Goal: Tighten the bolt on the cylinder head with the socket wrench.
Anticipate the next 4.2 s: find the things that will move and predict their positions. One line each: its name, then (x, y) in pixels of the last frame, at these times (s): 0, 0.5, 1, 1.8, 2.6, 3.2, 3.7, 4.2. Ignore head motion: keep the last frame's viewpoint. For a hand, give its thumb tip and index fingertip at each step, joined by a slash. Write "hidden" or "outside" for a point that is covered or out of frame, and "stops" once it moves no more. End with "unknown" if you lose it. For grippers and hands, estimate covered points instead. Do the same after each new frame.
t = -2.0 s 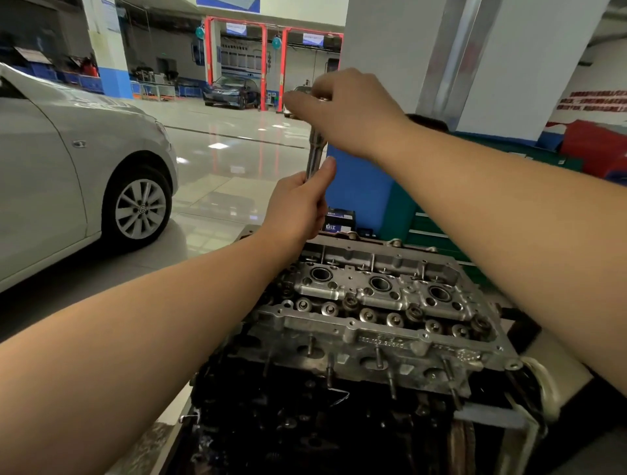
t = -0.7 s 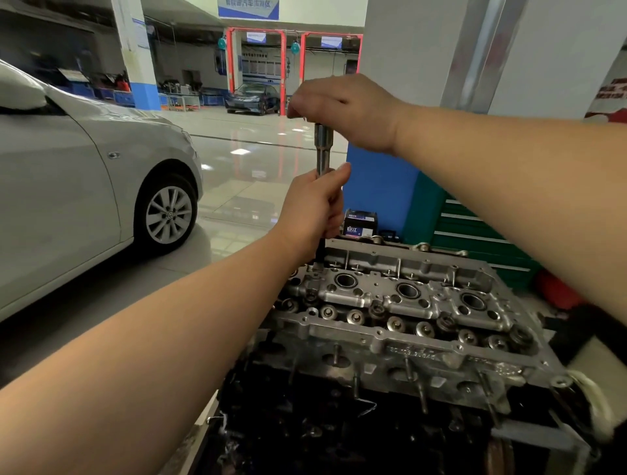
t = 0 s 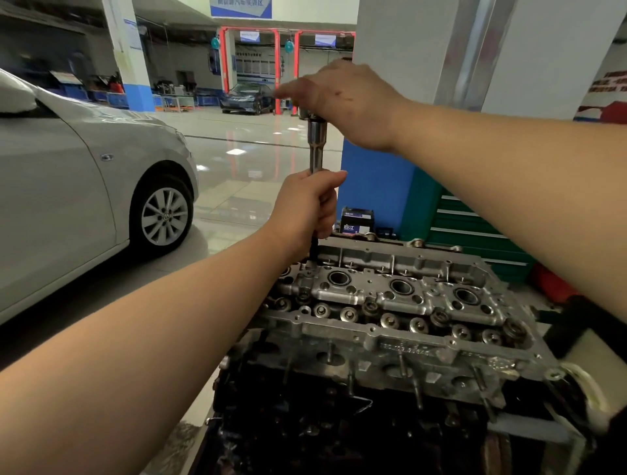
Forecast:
ratchet wrench with red and black handle: (315, 115) (458, 110) (453, 107) (445, 104) (471, 108) (330, 109) (371, 108) (344, 115)
left hand: (338, 180)/(315, 197) (335, 178)/(321, 194) (334, 175)/(334, 179) (336, 155)/(341, 159) (332, 168)/(318, 167) (339, 157)/(345, 160) (350, 159)/(328, 166) (342, 158)/(341, 169)
right hand: (295, 78)/(288, 110) (268, 106)/(345, 118) (289, 91)/(347, 105) (302, 94)/(333, 117) (279, 96)/(341, 112) (296, 121)/(314, 112) (311, 92)/(326, 120) (301, 132)/(330, 120)

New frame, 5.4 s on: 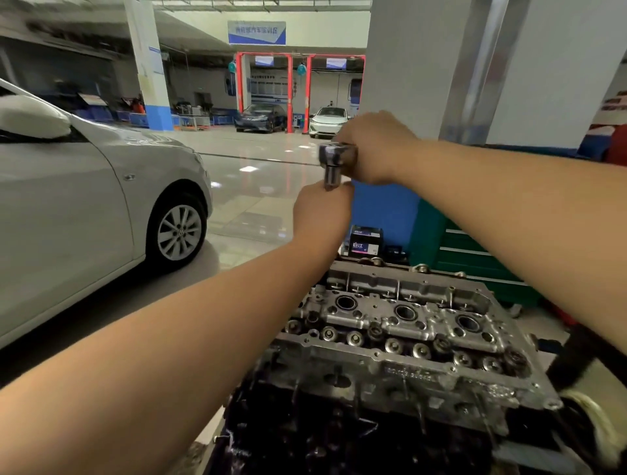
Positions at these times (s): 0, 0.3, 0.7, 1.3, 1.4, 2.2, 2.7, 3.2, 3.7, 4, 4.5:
ratchet wrench with red and black handle: (345, 154) (344, 153) (347, 153) (473, 181) (466, 181) (366, 159) (344, 156) (444, 166) (334, 154) (440, 163) (342, 157)
left hand: (346, 191)/(351, 204) (334, 193)/(344, 202) (337, 180)/(346, 203) (346, 194)/(353, 214) (343, 197)/(341, 214) (356, 181)/(339, 213) (338, 189)/(347, 218) (335, 197)/(328, 221) (332, 191)/(333, 190) (328, 183)/(326, 171) (333, 186)/(336, 206)
right hand: (332, 159)/(349, 164) (357, 158)/(364, 161) (347, 160)/(356, 165) (384, 177)/(391, 162) (377, 173)/(377, 160) (362, 163)/(370, 171) (341, 155)/(355, 159) (375, 160)/(376, 164) (340, 161)/(335, 167) (376, 162)/(389, 167) (343, 167)/(335, 165)

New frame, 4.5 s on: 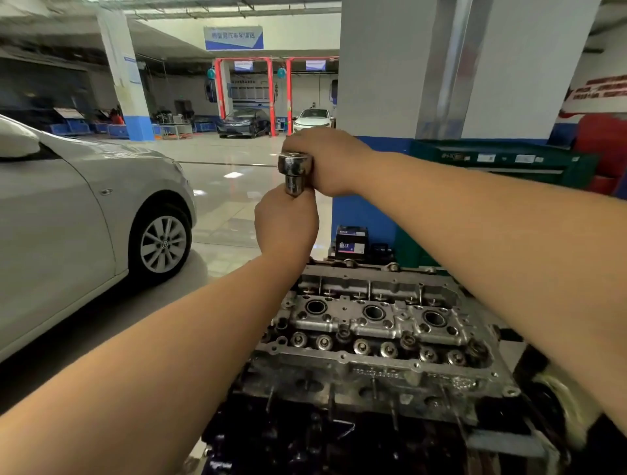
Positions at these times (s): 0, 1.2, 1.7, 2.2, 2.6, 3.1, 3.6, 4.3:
ratchet wrench with red and black handle: (304, 164) (402, 164) (308, 163) (403, 182) (317, 164) (405, 172) (325, 160) (301, 166)
left hand: (297, 192)/(300, 212) (305, 194)/(315, 212) (304, 195)/(297, 219) (306, 193)/(313, 210) (308, 184)/(314, 221) (303, 196)/(313, 218) (298, 200)/(305, 213) (304, 190)/(296, 226)
right hand: (306, 173)/(298, 171) (332, 166)/(350, 172) (308, 171)/(300, 168) (339, 181)/(346, 184) (319, 169)/(315, 169) (335, 166)/(343, 175) (323, 164)/(333, 169) (311, 164)/(318, 164)

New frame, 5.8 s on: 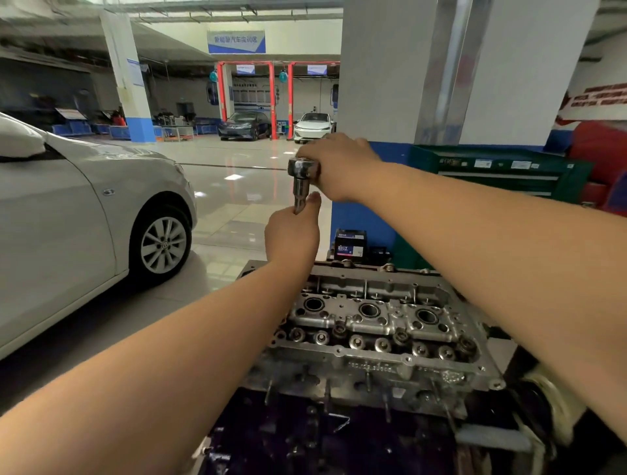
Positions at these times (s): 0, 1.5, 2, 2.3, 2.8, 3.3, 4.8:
ratchet wrench with red and black handle: (312, 168) (368, 174) (422, 161) (497, 274) (612, 329) (561, 323) hidden
steel extension bar with black socket bit: (297, 226) (296, 232) (293, 225) (315, 191) (410, 242) (399, 256) (243, 217)
left hand: (311, 193)/(318, 226) (321, 196)/(309, 220) (316, 189)/(302, 212) (333, 146)/(330, 162) (430, 198)/(422, 210) (416, 213)/(408, 225) (258, 176)/(259, 194)
right hand: (317, 175)/(305, 174) (279, 151)/(305, 185) (339, 89)/(349, 127) (430, 240)/(428, 239) outside/(579, 305) (562, 321)/(538, 291) (238, 254)/(242, 258)

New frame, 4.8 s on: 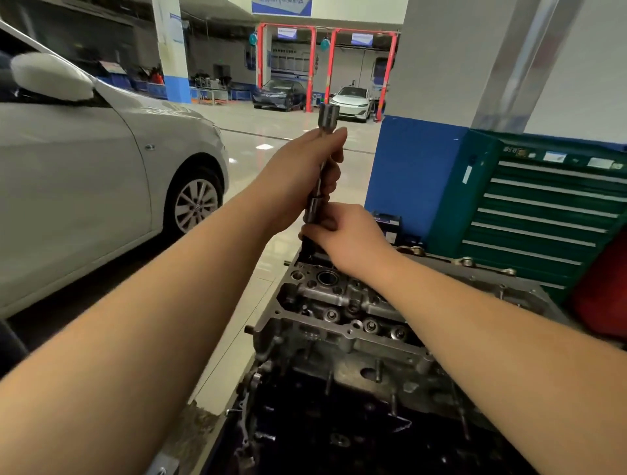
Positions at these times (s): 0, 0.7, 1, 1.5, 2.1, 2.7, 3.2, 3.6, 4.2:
left hand: (344, 136)/(340, 159) (328, 181)/(324, 161) (327, 180)/(324, 160) (324, 182)/(324, 157) (321, 175)/(320, 167) (321, 175)/(327, 173) (347, 181)/(321, 195) (337, 174)/(337, 187) (330, 190)/(325, 182)
right hand: (302, 227)/(308, 231) (295, 232)/(303, 224) (309, 234)/(303, 224) (310, 221)/(302, 218) (301, 226)/(314, 226) (322, 128)/(298, 120) (295, 126)/(345, 128) (301, 118)/(350, 125) (314, 121)/(347, 126)

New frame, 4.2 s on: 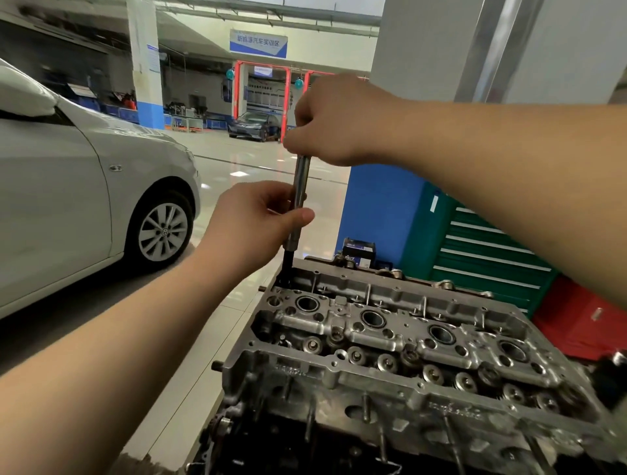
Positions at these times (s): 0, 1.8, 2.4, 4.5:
left hand: (309, 209)/(304, 200) (294, 232)/(300, 224) (300, 212)/(299, 222) (325, 185)/(295, 184)
right hand: (293, 137)/(327, 143) (298, 121)/(295, 128) (271, 164)/(284, 139) (276, 135)/(317, 148)

